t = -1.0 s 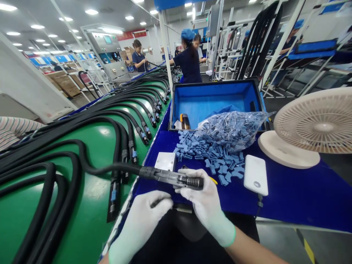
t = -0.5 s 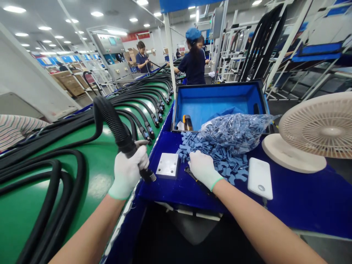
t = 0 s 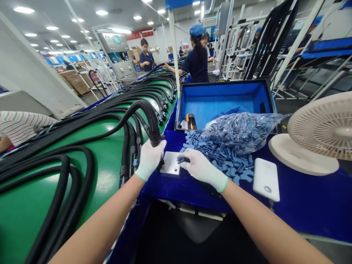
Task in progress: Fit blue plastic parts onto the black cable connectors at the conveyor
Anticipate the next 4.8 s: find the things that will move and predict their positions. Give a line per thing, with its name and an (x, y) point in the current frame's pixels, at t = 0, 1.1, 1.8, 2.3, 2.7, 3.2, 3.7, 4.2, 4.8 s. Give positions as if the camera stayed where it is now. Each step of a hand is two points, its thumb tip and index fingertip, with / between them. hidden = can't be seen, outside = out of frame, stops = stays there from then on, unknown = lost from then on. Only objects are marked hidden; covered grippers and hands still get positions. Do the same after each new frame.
black hose with connector: (155, 135) (118, 180) stops
black hose with connector: (84, 192) (84, 192) (43, 259) (57, 198) (112, 219) (112, 202) (119, 201) (126, 196) (124, 198)
small blue plastic part: (182, 158) (112, 210) stops
left hand: (165, 142)/(164, 139) (93, 214)/(89, 207) (74, 236)/(70, 232) unknown
right hand: (183, 162)/(179, 161) (167, 161)/(165, 162) (167, 164)/(164, 165) (135, 254)/(129, 226) (193, 207)/(196, 200) (197, 196)/(186, 194) (190, 197)/(174, 184) (184, 188)/(179, 188) (189, 189)/(189, 175)

